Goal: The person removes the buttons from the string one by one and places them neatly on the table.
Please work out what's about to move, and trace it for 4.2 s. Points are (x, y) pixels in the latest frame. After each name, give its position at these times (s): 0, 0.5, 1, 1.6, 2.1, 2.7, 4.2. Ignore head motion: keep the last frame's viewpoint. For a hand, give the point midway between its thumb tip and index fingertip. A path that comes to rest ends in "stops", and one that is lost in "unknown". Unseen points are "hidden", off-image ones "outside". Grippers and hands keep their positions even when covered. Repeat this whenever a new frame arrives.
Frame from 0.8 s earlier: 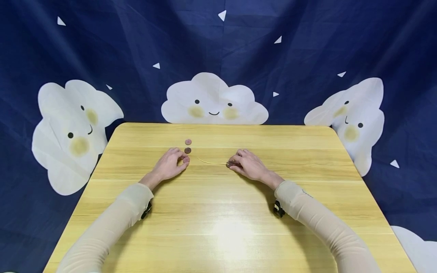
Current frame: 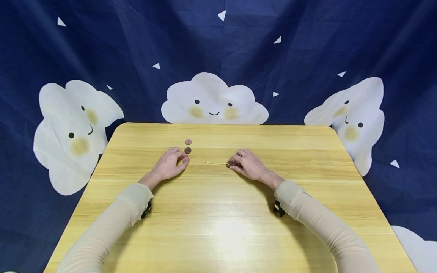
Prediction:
yellow string: (214, 163) (214, 163) (221, 164) (223, 164) stops
left hand: (185, 160) (195, 156) (214, 159) (222, 164) (223, 165) (222, 166) (230, 165)

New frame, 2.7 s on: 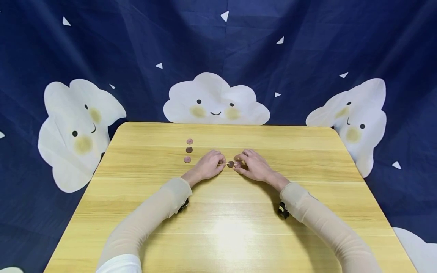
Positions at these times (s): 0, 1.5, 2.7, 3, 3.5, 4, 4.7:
dark brown button: (231, 164) (231, 163) (227, 162) (225, 162) (220, 162) (214, 162) (208, 161)
left hand: (223, 166) (231, 165) (228, 164) (225, 164) (220, 164) (215, 163) (208, 163)

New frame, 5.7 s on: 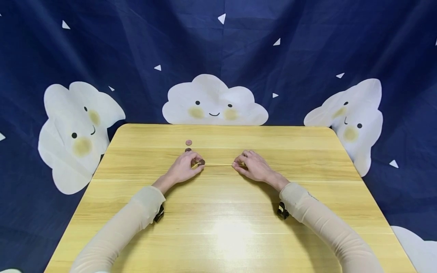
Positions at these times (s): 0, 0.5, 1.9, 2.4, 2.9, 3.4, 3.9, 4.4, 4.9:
dark brown button: (201, 162) (201, 162) (201, 162) (194, 165) (186, 169) (184, 171) (184, 171) hidden hidden
yellow string: (217, 165) (214, 164) (212, 165) (210, 166) (208, 167) (207, 167) (207, 167) (209, 167) (215, 166)
left hand: (201, 164) (201, 165) (200, 165) (194, 167) (186, 171) (184, 173) (184, 173) (192, 168) (208, 165)
right hand: (233, 167) (222, 166) stops

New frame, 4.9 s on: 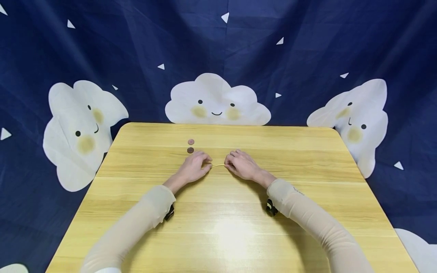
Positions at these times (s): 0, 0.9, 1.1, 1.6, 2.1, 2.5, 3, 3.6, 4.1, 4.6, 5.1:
pink button: hidden hidden hidden (237, 166) (237, 167) (237, 167) (237, 167) (237, 167) (235, 166) (227, 165) (221, 165)
yellow string: (217, 165) (223, 165) (225, 165) (227, 165) (227, 165) (227, 165) (230, 166) (231, 166) (229, 166) (234, 167) (230, 167)
left hand: (210, 164) (219, 166) (219, 167) (218, 167) (219, 168) (229, 167) (237, 168) (238, 169) (236, 169) (229, 167) (221, 167)
right hand: (225, 166) (226, 167) (227, 167) (235, 166) (241, 168) stops

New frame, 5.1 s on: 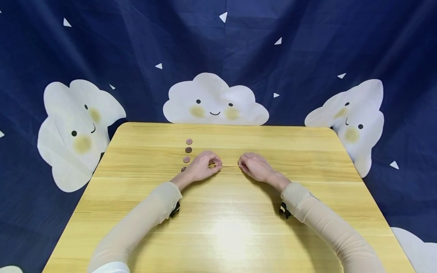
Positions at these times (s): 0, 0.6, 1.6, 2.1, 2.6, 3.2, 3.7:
pink button: (218, 164) (211, 165) (197, 168) (191, 170) (183, 175) (182, 181) (183, 182)
yellow string: (228, 166) (224, 167) (218, 167) (216, 168) stops
left hand: (219, 166) (211, 166) (198, 170) (191, 173) (184, 177) (183, 184) (183, 184)

